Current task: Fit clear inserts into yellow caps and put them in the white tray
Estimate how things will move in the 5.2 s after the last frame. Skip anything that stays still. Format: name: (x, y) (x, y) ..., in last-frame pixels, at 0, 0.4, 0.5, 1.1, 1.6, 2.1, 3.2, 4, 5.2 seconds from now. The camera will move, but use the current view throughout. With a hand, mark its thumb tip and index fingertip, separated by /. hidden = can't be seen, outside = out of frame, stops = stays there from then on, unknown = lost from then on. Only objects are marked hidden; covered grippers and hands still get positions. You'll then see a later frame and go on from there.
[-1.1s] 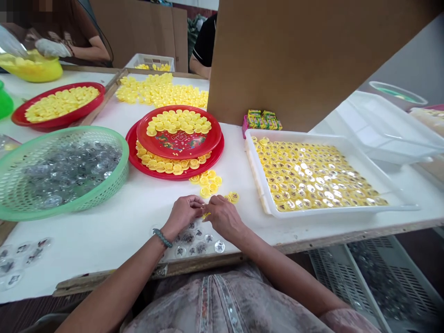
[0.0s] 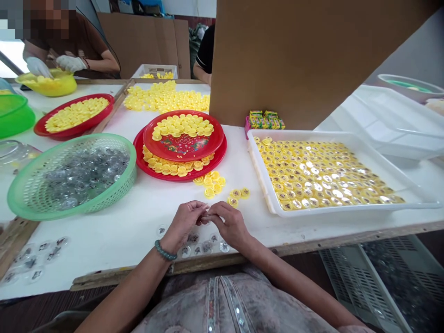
yellow cap: (209, 192) (209, 192) (209, 192) (209, 192) (208, 193) (213, 209) (213, 213) (232, 196) (232, 196)
yellow cap: hidden hidden hidden hidden (216, 188) (216, 188) (216, 188) (201, 199) (204, 203)
clear printed insert: (206, 215) (212, 210) (214, 209) (217, 212) (228, 214) (220, 208) (212, 207) (232, 195) (232, 195)
left hand: (209, 207)/(209, 210) (213, 211)/(212, 209) (214, 212)/(212, 211) (220, 208)/(219, 212) (209, 196)/(208, 191) (206, 211)/(215, 199) (213, 209)/(214, 202) (206, 201)/(204, 196) (211, 218)/(211, 223)
right hand: (209, 215)/(206, 218) (216, 209)/(216, 204) (216, 208)/(216, 205) (216, 214)/(217, 212) (227, 220)/(222, 209) (222, 213)/(216, 206) (218, 211)/(215, 213) (210, 228)/(207, 226) (213, 224)/(207, 215)

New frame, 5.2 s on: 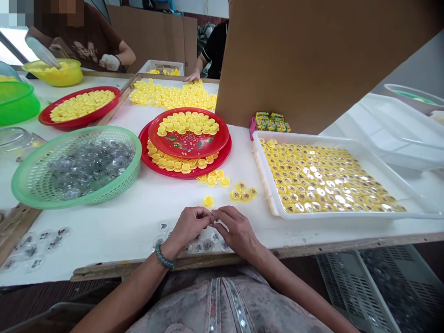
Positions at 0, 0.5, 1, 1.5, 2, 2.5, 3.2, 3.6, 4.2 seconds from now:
yellow cap: (208, 201) (214, 209) (216, 210) (218, 213) (218, 212) (221, 211) (229, 199) stops
yellow cap: hidden hidden hidden hidden hidden hidden (213, 180) (209, 181) (201, 193)
yellow cap: hidden hidden hidden hidden hidden hidden (226, 181) (216, 177) (216, 189)
clear printed insert: (213, 219) (227, 212) (222, 213) (217, 210) (217, 210) (221, 209) (229, 198) stops
left hand: (215, 215)/(214, 221) (215, 207)/(217, 201) (216, 205)/(216, 208) (216, 210)/(219, 207) (221, 211)/(218, 208) (226, 209)/(218, 209) (205, 187)/(211, 182) (202, 187)/(209, 187) (195, 192)/(202, 187)
right hand: (217, 222)/(211, 213) (222, 213)/(220, 204) (220, 214)/(218, 209) (222, 214)/(218, 215) (222, 213)/(219, 215) (226, 217)/(223, 218) (228, 202)/(226, 204) (217, 185)/(214, 187) (205, 220)/(195, 222)

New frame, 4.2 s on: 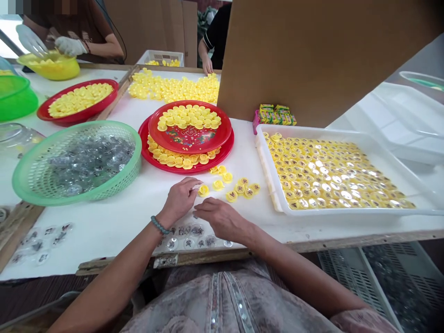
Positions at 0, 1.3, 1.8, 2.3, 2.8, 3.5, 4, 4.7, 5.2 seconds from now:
yellow cap: (203, 190) (205, 190) (215, 204) (213, 205) (213, 205) (231, 205) (234, 203) hidden hidden
yellow cap: (218, 185) (218, 185) (218, 185) (218, 185) (218, 185) (220, 184) (210, 196) stops
clear printed insert: (196, 214) (220, 212) (226, 206) (213, 202) (214, 202) (232, 204) (234, 202) hidden hidden
clear printed insert: hidden hidden hidden hidden hidden hidden (217, 232) (216, 200) (216, 203)
left hand: (197, 188)/(204, 183) (215, 203)/(214, 202) (215, 206)/(219, 199) (214, 209)/(218, 192) (217, 204)/(215, 196) (221, 188)/(223, 183) (211, 198)/(212, 190) (219, 202)/(216, 199) (216, 206)/(215, 199)
right hand: (207, 217)/(197, 218) (217, 213)/(216, 206) (222, 210)/(221, 201) (216, 206)/(212, 205) (215, 209)/(214, 208) (233, 212)/(228, 204) (220, 233)/(221, 236) (223, 202)/(219, 203) (216, 211)/(212, 211)

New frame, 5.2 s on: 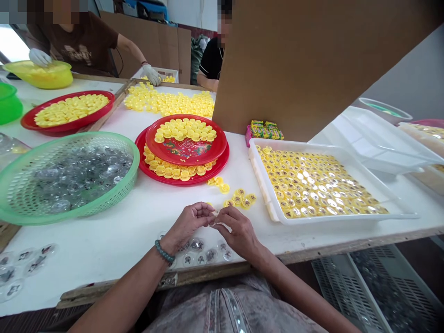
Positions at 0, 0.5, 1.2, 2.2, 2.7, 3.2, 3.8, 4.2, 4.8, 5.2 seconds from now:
yellow cap: (210, 205) (210, 205) (206, 206) (212, 212) (223, 213) (223, 216) (223, 216) hidden hidden hidden
yellow cap: hidden hidden hidden (225, 188) (225, 188) (218, 197) (209, 208) (210, 207) (214, 218) (212, 220)
yellow cap: hidden hidden hidden hidden (218, 181) (211, 189) (202, 199) stops
yellow cap: hidden hidden hidden hidden (209, 183) (209, 183) (188, 199) (192, 199) (187, 201) (187, 201)
clear printed insert: (215, 215) (213, 215) (207, 205) (211, 210) (225, 212) (224, 213) hidden hidden hidden hidden
left hand: (217, 218)/(215, 211) (208, 210)/(206, 199) (201, 209)/(209, 201) (211, 208)/(209, 209) (210, 206)/(203, 208) (199, 200)/(198, 185) (190, 200)/(190, 192) (206, 211)/(211, 198) (216, 221)/(218, 214) (209, 215)/(213, 207)
right hand: (216, 223)/(212, 223) (213, 219)/(211, 208) (209, 209)/(210, 204) (208, 216)/(215, 212) (217, 213)/(225, 208) unknown

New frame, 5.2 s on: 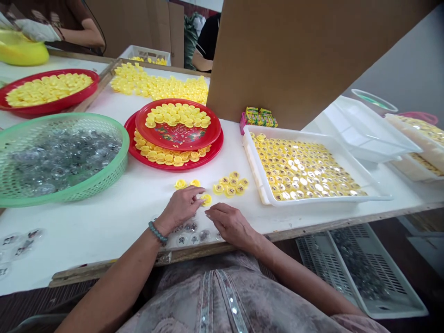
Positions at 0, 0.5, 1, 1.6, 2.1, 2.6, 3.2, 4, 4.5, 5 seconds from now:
yellow cap: (206, 200) (206, 200) (206, 200) (206, 200) (206, 200) (205, 198) (206, 199) (212, 190) stops
yellow cap: (195, 184) (195, 184) (195, 184) (195, 184) (195, 184) (195, 184) (195, 184) (195, 183) (203, 191) (203, 191)
clear printed insert: (207, 214) (197, 212) (213, 211) (205, 201) (204, 196) (211, 198) (205, 196) (212, 190) stops
left hand: (203, 198)/(207, 191) (198, 190)/(199, 186) (206, 198)/(208, 194) (208, 201)/(204, 193) (206, 195)/(202, 186) (202, 202)/(204, 192) (204, 201)/(205, 194) (195, 187)/(194, 183) (203, 193)/(207, 188) (202, 194)/(204, 191)
right hand: (213, 218)/(205, 217) (201, 225)/(201, 226) (215, 214)/(211, 210) (207, 205)/(203, 195) (206, 205)/(200, 193) (211, 203)/(210, 196) (206, 206)/(210, 201) (212, 195)/(211, 193) (210, 222)/(207, 224) (216, 221)/(215, 218)

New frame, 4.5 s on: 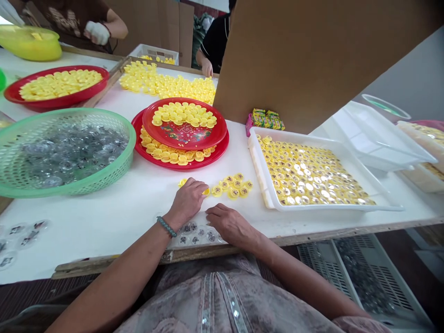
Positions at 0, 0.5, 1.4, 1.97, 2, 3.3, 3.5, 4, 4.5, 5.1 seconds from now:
yellow cap: (206, 191) (207, 191) (207, 191) (207, 194) (208, 194) (211, 209) (208, 204) (211, 183) (215, 189) hidden
yellow cap: (182, 183) (182, 183) (182, 183) (182, 183) (182, 183) (182, 183) (182, 183) (184, 183) (199, 191) (199, 191)
clear printed insert: (209, 220) (216, 221) (212, 195) (220, 198) (220, 199) (210, 203) (207, 201) (211, 182) (215, 188) hidden
clear printed insert: hidden hidden hidden hidden hidden hidden hidden hidden (203, 230) (208, 199)
left hand: (206, 193)/(210, 189) (205, 194)/(208, 191) (211, 196)/(209, 196) (210, 197)/(212, 190) (210, 197)/(212, 192) (212, 207)/(213, 199) (211, 205)/(213, 197) (192, 184)/(188, 175) (202, 193)/(204, 187) (210, 195)/(210, 193)
right hand: (213, 223)/(209, 224) (219, 222)/(217, 219) (214, 198)/(215, 191) (220, 202)/(219, 194) (220, 203)/(218, 194) (215, 208)/(212, 208) (216, 204)/(211, 204) (209, 193)/(205, 187) (203, 232)/(202, 232) (211, 200)/(205, 190)

